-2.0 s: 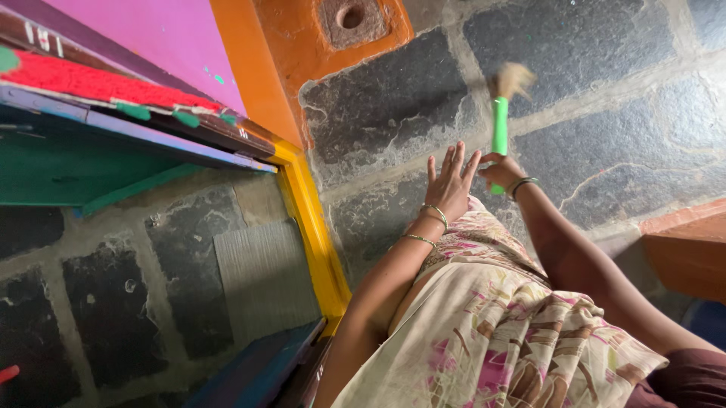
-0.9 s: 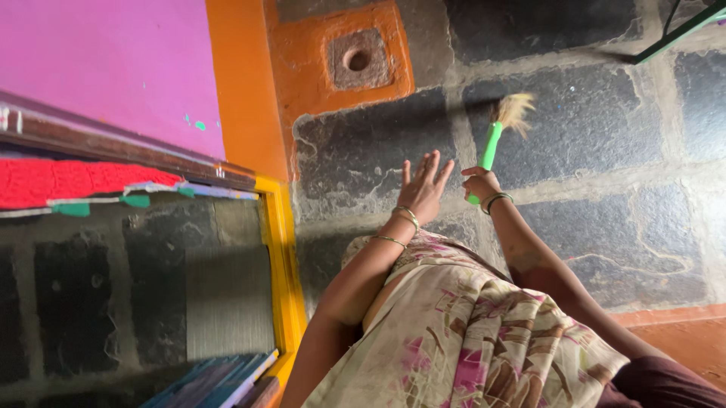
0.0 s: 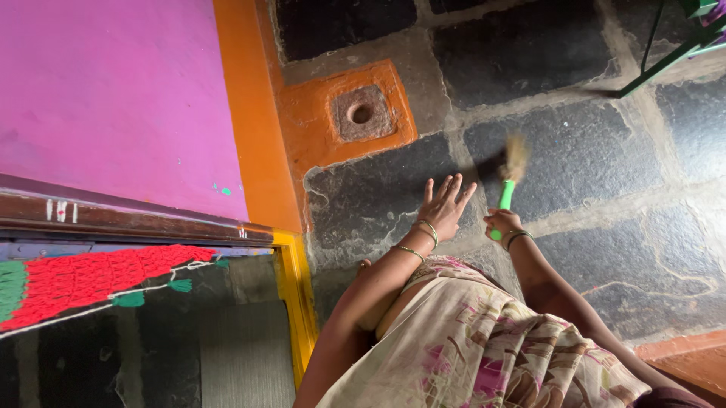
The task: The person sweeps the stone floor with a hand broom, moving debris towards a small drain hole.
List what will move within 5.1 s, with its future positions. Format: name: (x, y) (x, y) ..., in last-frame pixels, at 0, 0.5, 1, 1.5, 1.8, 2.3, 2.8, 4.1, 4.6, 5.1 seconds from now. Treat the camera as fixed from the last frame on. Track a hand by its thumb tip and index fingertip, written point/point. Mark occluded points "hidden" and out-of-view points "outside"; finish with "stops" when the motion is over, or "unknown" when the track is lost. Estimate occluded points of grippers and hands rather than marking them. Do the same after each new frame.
grass hand broom with green handle: (508, 187) (406, 158) (456, 173) (454, 138) (378, 179) (478, 159) (401, 144) (395, 133) (452, 130) (486, 111)
left hand: (454, 223)/(473, 182) (443, 213)/(464, 175) (433, 211)/(452, 173) (437, 211)/(456, 175) (444, 220)/(454, 174) (432, 207)/(449, 170) (428, 207)/(449, 172) (437, 191)/(450, 142) (429, 178)/(445, 136) (433, 186)/(447, 141)
right hand: (481, 214)/(484, 206) (434, 191)/(429, 194) (462, 201)/(465, 199) (446, 195)/(445, 187) (428, 200)/(424, 204) (467, 191)/(469, 182) (425, 189)/(422, 187) (419, 171)/(413, 169) (453, 155)/(455, 150) (453, 143)/(453, 134)

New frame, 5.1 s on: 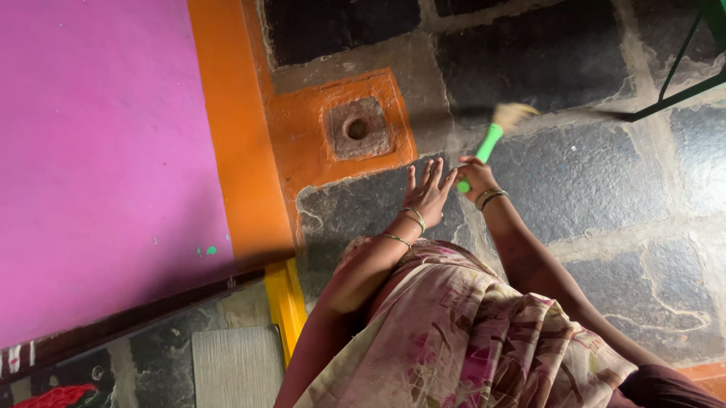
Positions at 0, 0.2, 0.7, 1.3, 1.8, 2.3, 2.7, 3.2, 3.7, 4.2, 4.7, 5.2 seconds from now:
grass hand broom with green handle: (493, 135) (426, 133) (432, 160) (487, 116) (462, 155) (436, 124) (351, 147) (434, 186) (383, 155) (378, 189) (432, 176) (365, 194)
left hand: (437, 211)/(452, 166) (433, 206)/(451, 165) (435, 206)/(453, 162) (448, 178)/(478, 144) (451, 186)/(452, 165) (421, 164)/(431, 179) (369, 184)/(367, 188) (406, 223)/(403, 224) (362, 196)/(362, 198) (368, 220)/(366, 221) (391, 225)/(396, 212) (374, 229)/(367, 232)
right hand: (460, 165)/(460, 157) (438, 175)/(435, 172) (452, 187)/(451, 181) (466, 171)/(464, 160) (468, 191)/(469, 191) (416, 178)/(428, 171) (388, 177)/(395, 181) (445, 195)/(449, 191) (460, 189)/(461, 186) (454, 218)/(455, 215) (464, 216)/(463, 207) (476, 224)/(476, 215)

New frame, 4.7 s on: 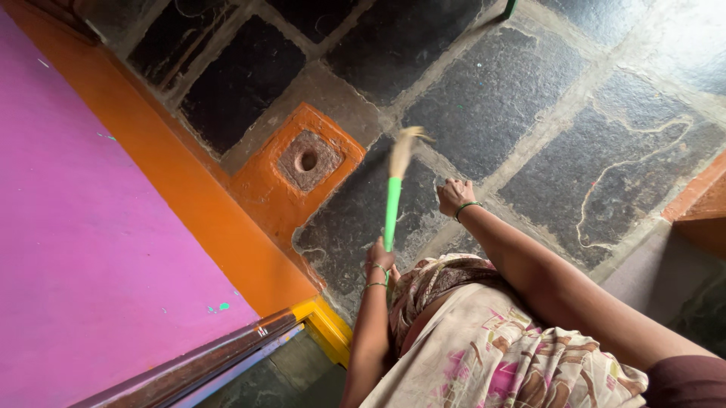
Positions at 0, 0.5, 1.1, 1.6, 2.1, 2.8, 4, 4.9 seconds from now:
grass hand broom with green handle: (395, 185) (350, 240) (414, 176) (340, 232) (401, 173) (341, 187) (387, 151) (458, 136)
left hand: (390, 253)/(387, 237) (378, 266)/(375, 272) (403, 248)/(396, 227) (368, 252)/(366, 253) (391, 221)/(388, 211) (361, 225)/(364, 227) (395, 200)/(391, 197) (415, 197)/(415, 184)
right hand: (446, 200)/(441, 192) (462, 200)/(458, 191) (468, 197)/(464, 189) (467, 182)/(464, 173) (462, 174)/(460, 165) (463, 166)/(461, 157) (486, 138)/(483, 130) (491, 144)/(487, 134)

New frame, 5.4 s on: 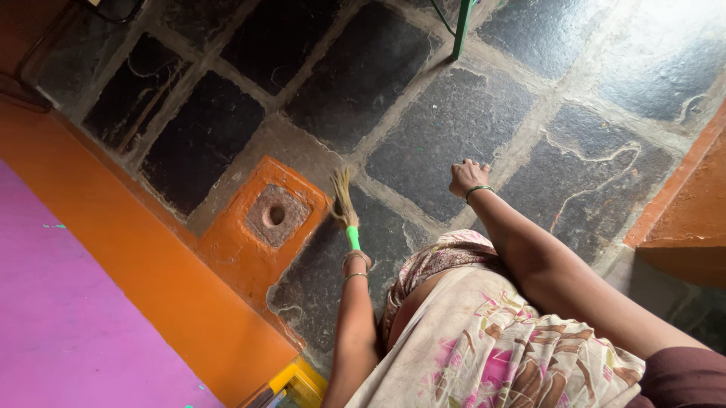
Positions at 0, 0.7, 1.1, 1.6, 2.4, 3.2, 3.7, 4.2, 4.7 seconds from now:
grass hand broom with green handle: (352, 231) (421, 180) (375, 218) (462, 177) (402, 197) (370, 173) (400, 178) (411, 143) (382, 191)
left hand: (366, 259)/(362, 260) (393, 243)/(389, 232) (379, 256)/(372, 253) (423, 238)/(421, 231) (393, 245)/(388, 243) (373, 223)/(367, 222) (390, 218)/(384, 220) (389, 208)/(382, 202) (380, 228)/(374, 229)
right hand: (459, 184)/(455, 176) (461, 185)/(457, 174) (462, 182)/(459, 173) (471, 175)/(468, 168) (495, 165)/(488, 155) (497, 167)/(489, 154) (498, 166)/(491, 155) (504, 168)/(496, 156) (504, 168)/(496, 156)

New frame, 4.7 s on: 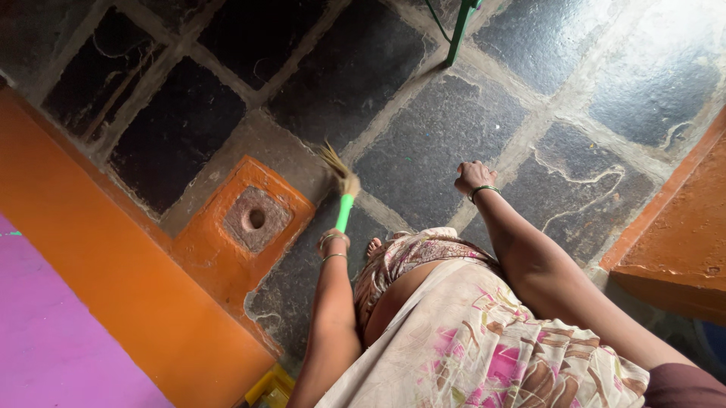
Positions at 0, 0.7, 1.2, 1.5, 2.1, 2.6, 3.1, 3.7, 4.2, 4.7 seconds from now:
grass hand broom with green handle: (346, 201) (393, 147) (372, 202) (427, 174) (456, 200) (420, 167) (478, 193) (382, 193) (377, 258) (377, 241)
left hand: (342, 238)/(336, 239) (372, 214)/(364, 208) (363, 234)/(358, 235) (396, 228)/(388, 220) (396, 229)/(396, 225) (390, 207)/(386, 205) (420, 227)/(420, 223) (364, 252)/(361, 250) (359, 311)/(359, 306) (365, 307)/(360, 306)
right hand: (464, 184)/(458, 171) (472, 186)/(466, 174) (473, 189)/(469, 178) (474, 191)/(468, 179) (484, 195)/(481, 185) (493, 203)/(490, 191) (489, 200)/(487, 190) (460, 208)/(457, 198) (425, 255)/(420, 246) (452, 267)/(450, 254)

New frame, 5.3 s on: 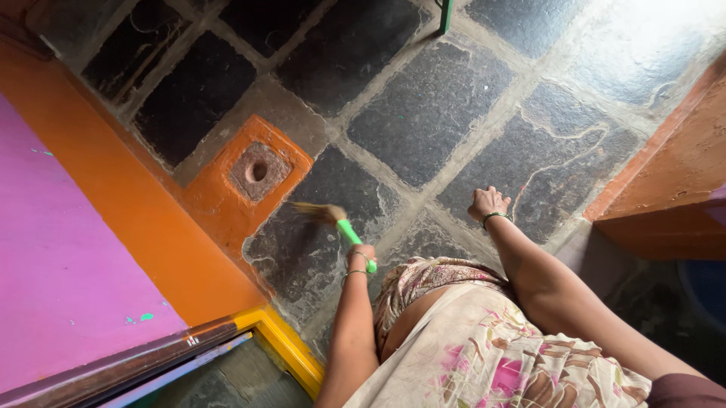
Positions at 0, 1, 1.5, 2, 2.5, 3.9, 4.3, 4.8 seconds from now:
grass hand broom with green handle: (344, 226) (358, 249) (423, 204) (402, 217) (475, 198) (499, 115) (450, 116) (553, 130)
left hand: (374, 251)/(374, 252) (388, 267)/(389, 266) (420, 255)/(418, 252) (414, 255)/(415, 252) (459, 253)/(455, 249) (483, 182)/(469, 165) (476, 164)/(472, 169) (556, 179)/(554, 176)
right hand: (477, 209)/(474, 200) (486, 215)/(482, 204) (485, 221)/(482, 209) (495, 222)/(490, 209) (526, 216)/(522, 207) (571, 190)/(566, 180) (585, 174)/(579, 163) (622, 136)/(613, 125)

